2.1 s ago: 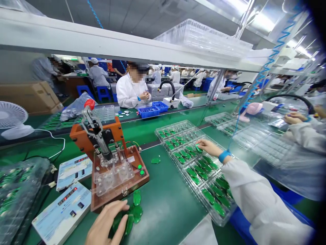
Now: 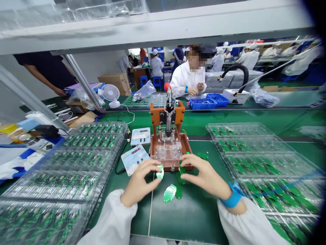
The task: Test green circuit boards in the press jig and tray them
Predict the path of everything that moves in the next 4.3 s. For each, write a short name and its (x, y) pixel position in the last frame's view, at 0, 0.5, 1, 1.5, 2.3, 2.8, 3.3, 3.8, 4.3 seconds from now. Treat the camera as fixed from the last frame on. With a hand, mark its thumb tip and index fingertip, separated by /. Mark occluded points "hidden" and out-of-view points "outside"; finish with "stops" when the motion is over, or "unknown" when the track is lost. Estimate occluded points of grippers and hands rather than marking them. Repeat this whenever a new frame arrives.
red-handled press lever: (167, 87) (167, 87) (167, 87) (167, 87) (165, 125) (170, 126) stops
green oval circuit board: (160, 171) (163, 153) stops
green oval circuit board: (182, 168) (175, 154) stops
left hand: (159, 176)/(161, 174) (162, 156)/(164, 155) (162, 157)/(164, 156) (148, 149)/(151, 147) (150, 150)/(152, 149) (144, 158)/(144, 141) (143, 164)/(145, 141) (137, 165)/(141, 141) (138, 166)/(142, 142)
right hand: (180, 176)/(181, 169) (173, 160)/(171, 151) (176, 156)/(174, 151) (175, 81)/(171, 87) (171, 138)/(161, 131) (167, 142)/(165, 130) stops

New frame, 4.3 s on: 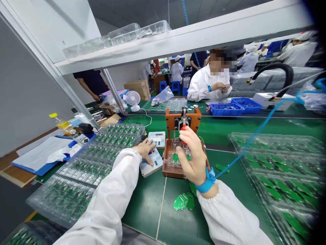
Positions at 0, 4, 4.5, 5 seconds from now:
red-handled press lever: (183, 133) (185, 134) (187, 104) (183, 93)
right hand: (180, 148)/(178, 136) (184, 147)/(179, 134) (191, 103)/(182, 89) (204, 110)/(204, 101)

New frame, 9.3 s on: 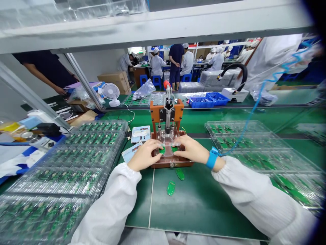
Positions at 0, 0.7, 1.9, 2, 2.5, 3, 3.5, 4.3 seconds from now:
red-handled press lever: (167, 84) (167, 84) (169, 110) (171, 115) (169, 122) stops
green oval circuit board: (174, 149) (174, 149) (165, 146) (165, 146) (165, 146) hidden hidden hidden
left hand: (160, 153)/(163, 151) (162, 152)/(163, 151) (181, 182)/(184, 183) (182, 182)/(184, 183) (183, 186)/(183, 184) (147, 157)/(147, 140) (145, 159)/(145, 138) (139, 162)/(141, 138)
right hand: (174, 153)/(173, 147) (174, 155)/(172, 150) (170, 114)/(158, 97) (171, 122)/(160, 107) (169, 138)/(164, 127) (168, 140)/(164, 127) stops

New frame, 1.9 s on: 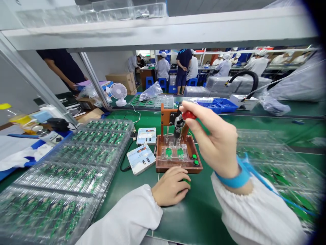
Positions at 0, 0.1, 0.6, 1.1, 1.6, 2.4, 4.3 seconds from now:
red-handled press lever: (189, 115) (189, 120) (183, 126) stops
left hand: (188, 189)/(190, 191) (189, 190)/(190, 191) (190, 194)/(190, 192) (152, 160)/(153, 142) (150, 162)/(150, 140) (143, 164)/(146, 140) unknown
right hand: (190, 119)/(180, 102) (188, 128)/(180, 112) (181, 143)/(179, 131) (180, 145)/(179, 132) stops

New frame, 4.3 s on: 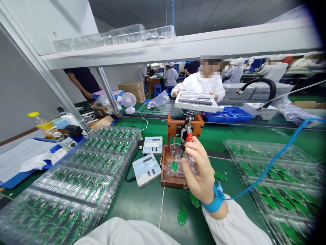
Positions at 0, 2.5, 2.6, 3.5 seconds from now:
red-handled press lever: (190, 140) (190, 139) (190, 143) (187, 100)
right hand: (185, 160)/(185, 149) (187, 156)/(184, 149) (191, 152)/(181, 149) (211, 128)/(209, 122)

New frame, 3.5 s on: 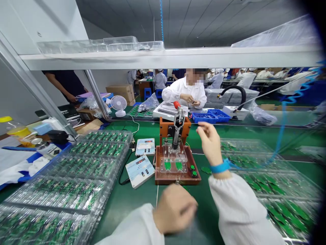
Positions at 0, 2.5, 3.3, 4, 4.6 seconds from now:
green oval circuit board: hidden (191, 197) (180, 208) (171, 167) (170, 166)
green oval circuit board: (186, 192) (186, 192) (187, 196) (187, 168) (181, 166)
left hand: (194, 206)/(198, 211) (181, 200)/(186, 204) (175, 218)/(181, 212) (167, 172)/(168, 168) (168, 168)/(169, 165)
right hand: (197, 127)/(196, 123) (239, 131)/(241, 132) (188, 201)/(182, 195) (186, 174)/(184, 169) (179, 169)/(178, 163)

